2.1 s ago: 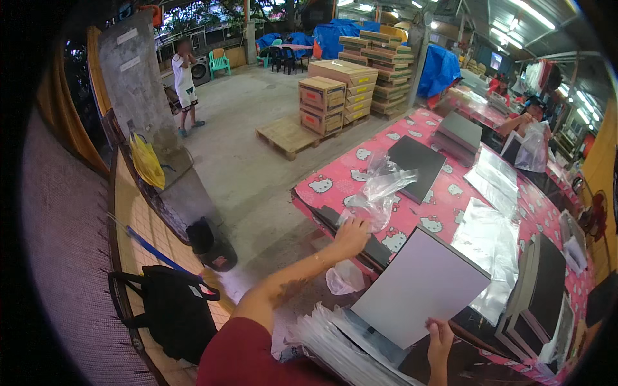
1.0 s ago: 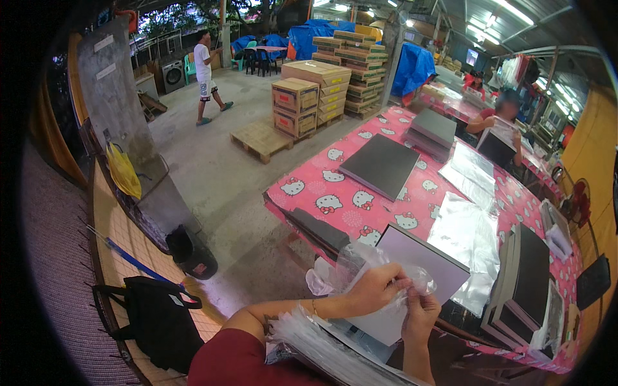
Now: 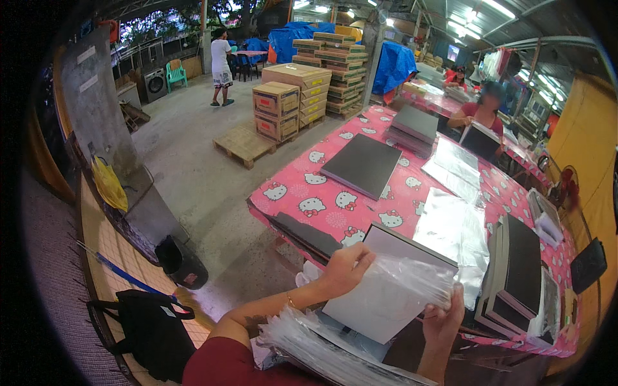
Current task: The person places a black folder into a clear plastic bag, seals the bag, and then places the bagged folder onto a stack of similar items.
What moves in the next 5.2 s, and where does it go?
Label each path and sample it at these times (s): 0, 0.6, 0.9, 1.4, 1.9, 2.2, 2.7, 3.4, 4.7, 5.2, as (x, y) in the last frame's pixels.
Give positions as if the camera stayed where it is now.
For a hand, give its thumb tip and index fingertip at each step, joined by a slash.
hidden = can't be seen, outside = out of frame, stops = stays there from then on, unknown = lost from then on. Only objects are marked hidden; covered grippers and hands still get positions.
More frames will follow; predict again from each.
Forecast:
clear plastic bag: (413, 280) (424, 289) (452, 293) (462, 237) (459, 321) (438, 305) (435, 310) (425, 307) (407, 267) (395, 297)
black and white folder sheet: (388, 285) (388, 285) (388, 285) (388, 285) (388, 285) (388, 285) (388, 285) (388, 285) (395, 291) (383, 305)
left hand: (372, 257)/(368, 258) (406, 279)/(430, 258) (413, 310)/(433, 309) (388, 241)/(402, 214) (398, 323)/(397, 313) (398, 256)/(400, 285) (385, 305)/(381, 314) (372, 290)/(373, 298) (361, 239)/(366, 223) (350, 264)/(355, 256)
right hand: (462, 296)/(454, 287) (405, 329)/(410, 321) (466, 294)/(473, 285) (501, 274)/(519, 251) (514, 310)/(496, 309) (464, 316)/(467, 303) (479, 313)/(470, 301) (483, 316)/(473, 298) (445, 291)/(450, 274) (442, 319)/(446, 303)

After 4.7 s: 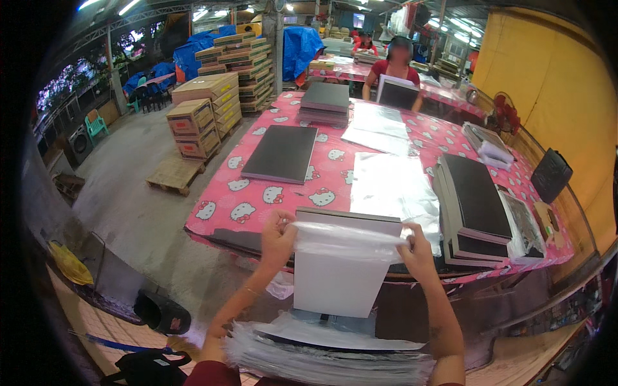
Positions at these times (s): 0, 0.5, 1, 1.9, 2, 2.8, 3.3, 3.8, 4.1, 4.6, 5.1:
clear plastic bag: (348, 241) (350, 273) (330, 333) (328, 326) stops
clear plastic bag: hidden hidden hidden (390, 171) (363, 169) (336, 177) (346, 236) (368, 186) (397, 249) (355, 262) (348, 238)
black and white folder sheet: (343, 268) (338, 285) (330, 334) (330, 328) stops
left hand: (293, 229)/(292, 212) (290, 257)/(294, 248) (285, 319)/(287, 316) (331, 219)/(333, 213) (357, 190)/(359, 184) (350, 213)/(347, 206) (324, 231)/(325, 228) (304, 206)/(300, 200) (325, 272)/(328, 272) (298, 239)/(313, 235) (296, 222)/(296, 215)
right hand: (401, 250)/(400, 232) (408, 278)/(405, 261) (374, 321)/(371, 319) (417, 150)/(405, 149) (392, 153)/(378, 154) (368, 210)/(365, 202) (397, 239)/(388, 222) (425, 216)/(437, 216) (469, 221)/(445, 210) (428, 265)/(423, 269) (407, 247)/(403, 228)

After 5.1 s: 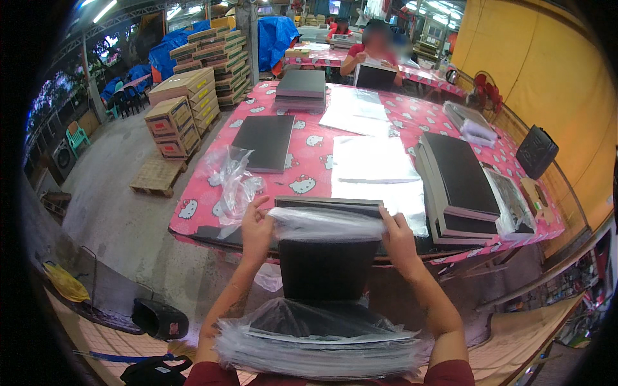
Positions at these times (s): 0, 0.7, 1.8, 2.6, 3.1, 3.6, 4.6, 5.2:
clear plastic bag: (326, 225) (323, 315) (324, 320) (324, 320) (324, 320) (324, 320) hidden hidden
clear plastic bag: (234, 185) (234, 185) (274, 183) (315, 243) (351, 273) (323, 247) (327, 325) (330, 321)
black and white folder sheet: (326, 256) (322, 316) (326, 321) (326, 321) (326, 321) (326, 321) hidden hidden
black and white folder sheet: hidden (322, 250) (322, 250) (322, 250) (322, 250) (322, 250) (327, 324) (331, 321)
left hand: (272, 214)/(272, 206) (272, 297)/(274, 297) (275, 188)/(264, 194) (303, 238)/(307, 231) (308, 273)/(310, 274) (259, 223)/(262, 224) (275, 295)/(279, 294) (248, 267)/(248, 265)
right hand: (388, 229)/(382, 210) (366, 302)/(362, 301) (309, 232)/(289, 234) (334, 275)/(333, 258) (404, 259)/(388, 259) (396, 254)/(390, 242) (363, 294)/(364, 293) (384, 191)/(382, 195)

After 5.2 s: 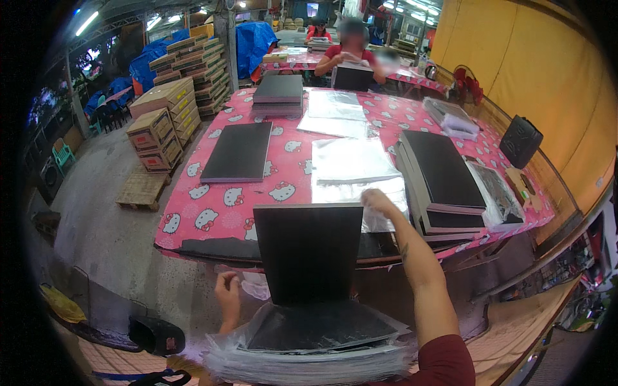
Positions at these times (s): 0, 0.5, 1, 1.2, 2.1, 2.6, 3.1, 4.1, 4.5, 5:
clear plastic bag: hidden (317, 157) (425, 156) (367, 176) (316, 205) (297, 262) (309, 257) (319, 320) (323, 320) (320, 331)
clear plastic bag: hidden (306, 159) (226, 171) (225, 204) stops
black and white folder sheet: (309, 255) (309, 255) (309, 255) (309, 255) (309, 255) (309, 255) (309, 255) (320, 321) (325, 320) (320, 331)
left hand: (234, 278)/(234, 276) (313, 161)/(312, 162) (219, 199)/(218, 189) (290, 200)/(293, 188) (261, 216)/(253, 192) (238, 239)/(254, 254) (247, 246)/(250, 246) (265, 306)/(270, 303) (257, 298)/(257, 296) (271, 350)/(274, 346)
right hand: (365, 192)/(362, 196) (340, 138)/(331, 137) (469, 144)/(465, 137) (338, 192)/(336, 182) (378, 220)/(390, 208) (378, 280)/(364, 281) (379, 251)/(373, 244) (354, 300)/(351, 299) (365, 281)/(364, 278) (359, 331)/(352, 334)

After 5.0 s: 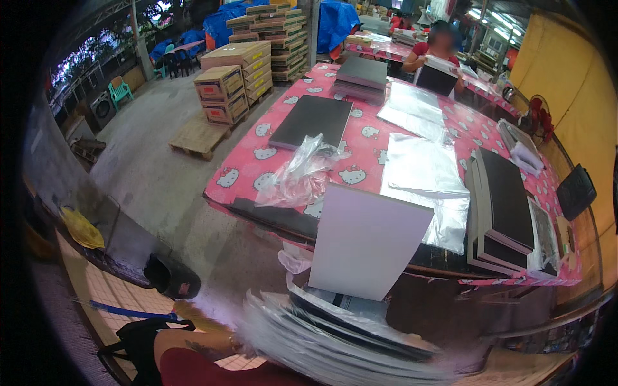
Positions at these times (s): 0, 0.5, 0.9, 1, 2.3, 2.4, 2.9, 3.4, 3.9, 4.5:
clear plastic bag: (301, 174) (301, 174) (330, 179) (342, 199) (423, 269) (436, 275) (384, 255) (383, 219) (366, 277) (335, 311)
black and white folder sheet: (365, 241) (365, 241) (365, 241) (365, 241) (365, 241) (365, 241) (365, 241) (371, 251) (362, 279) (334, 312)
left hand: (294, 326)/(297, 322) (302, 255)/(298, 244) (329, 178)/(321, 177) (355, 227)/(342, 214) (351, 263)/(355, 255) (363, 281)/(370, 272) (344, 241)/(345, 260) (329, 203)/(332, 193) (308, 247)/(313, 246) (295, 278)/(295, 276)
right hand: (385, 334)/(376, 334) (393, 311)/(388, 311) (364, 244)/(341, 249) (370, 229)/(350, 228) (484, 255)/(469, 244) (497, 258)/(475, 245) (443, 281)/(435, 279) (433, 236)/(435, 210) (418, 295)/(412, 285) (422, 251)/(424, 249)

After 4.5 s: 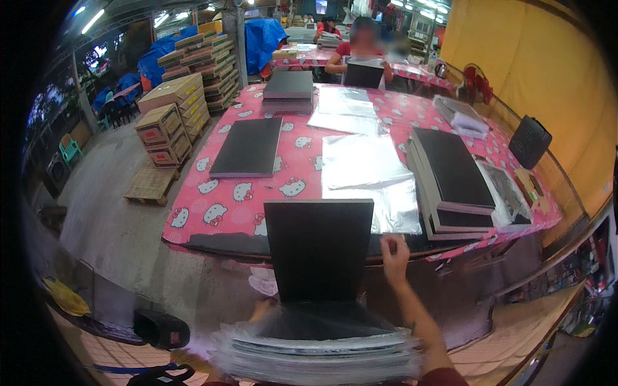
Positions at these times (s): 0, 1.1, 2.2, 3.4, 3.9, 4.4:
clear plastic bag: hidden (400, 153) (360, 213) (365, 230) (344, 248) (326, 242)
clear plastic bag: hidden (283, 129) (272, 198) stops
left hand: (273, 298)/(272, 296) (246, 133)/(246, 130) (317, 199)/(314, 199) (300, 263)/(298, 264) (269, 250)/(277, 250) (269, 235)/(270, 227)
right hand: (383, 243)/(386, 240) (454, 145)/(442, 142) (357, 224)/(361, 212) (442, 219)/(425, 224) (425, 228)/(411, 237) (384, 241)/(382, 214)

